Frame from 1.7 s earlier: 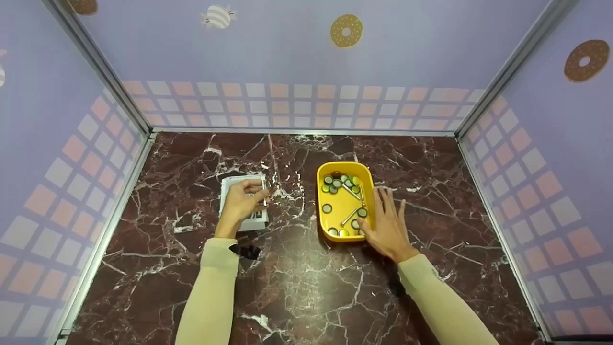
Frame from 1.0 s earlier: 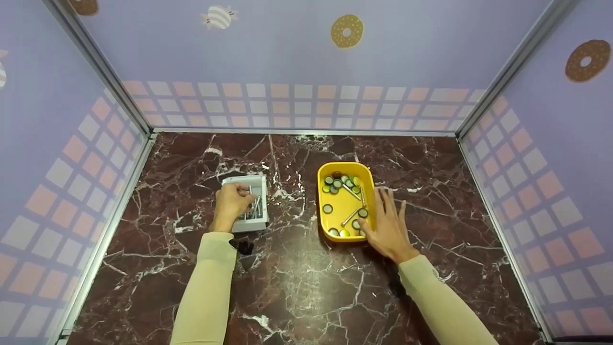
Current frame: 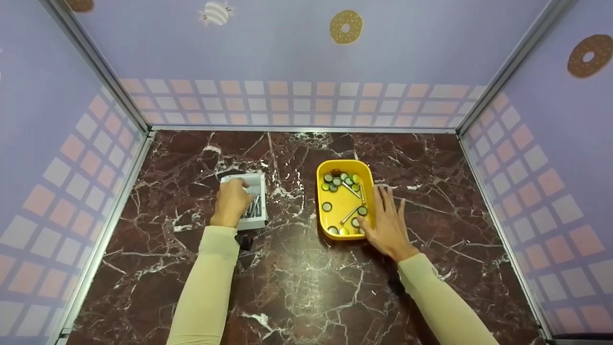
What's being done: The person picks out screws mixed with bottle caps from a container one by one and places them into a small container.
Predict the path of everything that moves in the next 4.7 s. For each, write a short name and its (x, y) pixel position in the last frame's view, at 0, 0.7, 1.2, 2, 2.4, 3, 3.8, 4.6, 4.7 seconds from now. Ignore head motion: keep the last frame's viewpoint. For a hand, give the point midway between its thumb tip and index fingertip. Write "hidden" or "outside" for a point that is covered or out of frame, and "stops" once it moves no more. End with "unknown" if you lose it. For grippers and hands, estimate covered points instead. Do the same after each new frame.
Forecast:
left hand: (247, 187) (266, 178) (302, 180) (343, 193) (346, 200) (351, 204) (352, 206) (346, 203) (347, 203)

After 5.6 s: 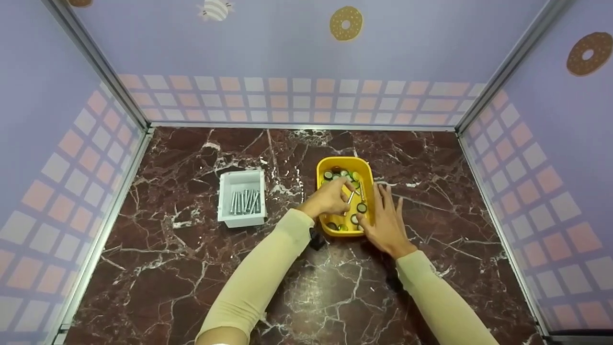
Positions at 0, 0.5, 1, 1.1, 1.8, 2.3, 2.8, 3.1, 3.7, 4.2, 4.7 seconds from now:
silver screw: (350, 198) (345, 199) (338, 197) (336, 197) (308, 188) (281, 185) (256, 183) (249, 185) (244, 186) hidden hidden
left hand: (346, 196) (342, 196) (337, 194) (335, 194) (307, 184) (279, 180) (254, 178) (246, 179) (244, 183) (243, 182) (261, 169)

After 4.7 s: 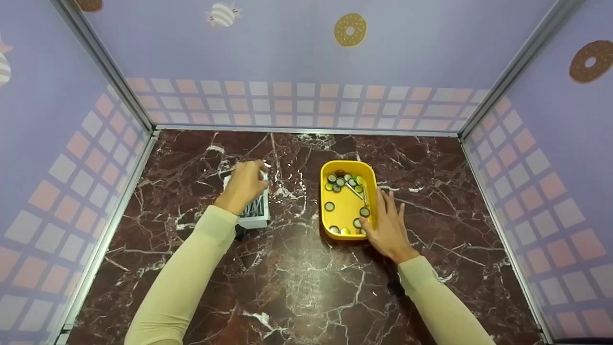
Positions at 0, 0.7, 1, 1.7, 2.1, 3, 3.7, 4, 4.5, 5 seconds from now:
silver screw: (353, 191) (353, 191) (353, 191) (353, 191) hidden hidden (361, 187) (357, 187) (348, 188) (335, 187)
left hand: (264, 172) (318, 176) (335, 180) (350, 187) (355, 187) (351, 191) (355, 185) (350, 184) (344, 186) (332, 185)

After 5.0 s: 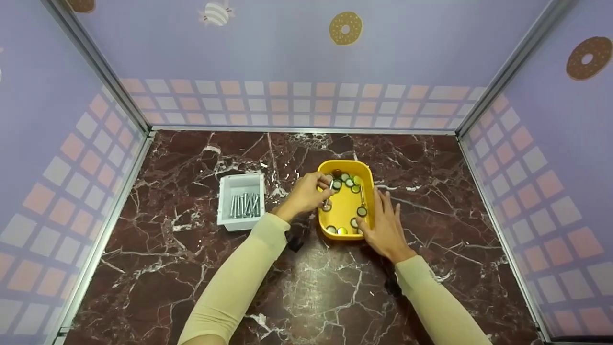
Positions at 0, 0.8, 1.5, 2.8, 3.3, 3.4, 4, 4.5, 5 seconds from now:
silver screw: (330, 187) (297, 179) (259, 178) (246, 190) hidden hidden hidden hidden hidden
left hand: (329, 185) (297, 174) (260, 172) (246, 187) (243, 186) (243, 184) (267, 175) (314, 180) (343, 188)

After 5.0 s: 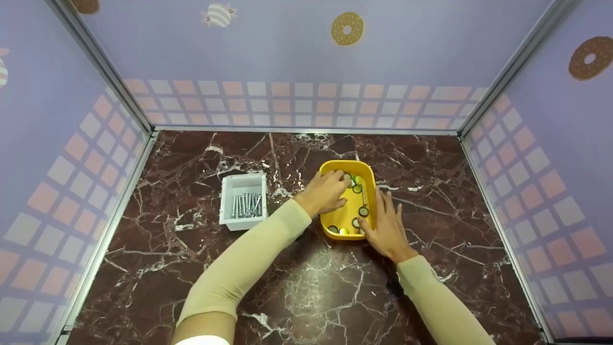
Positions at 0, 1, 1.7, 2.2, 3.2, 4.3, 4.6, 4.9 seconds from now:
silver screw: (364, 196) hidden hidden hidden hidden (338, 192) (325, 189) (308, 186)
left hand: (345, 188) (357, 197) (350, 194) (348, 200) (351, 200) (337, 190) (325, 187) (308, 184)

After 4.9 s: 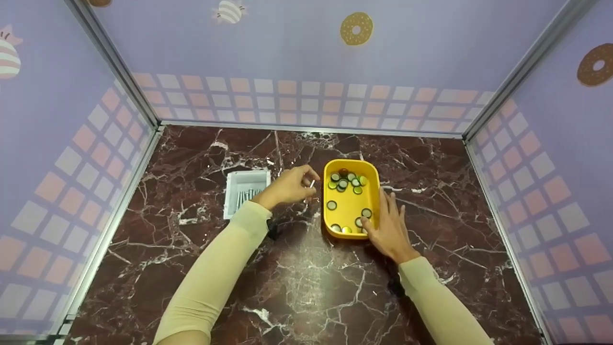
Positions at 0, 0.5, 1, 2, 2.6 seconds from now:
silver screw: (312, 184) (283, 177) (262, 180) (251, 186) hidden
left hand: (313, 182) (284, 175) (262, 174) (248, 181) (250, 179)

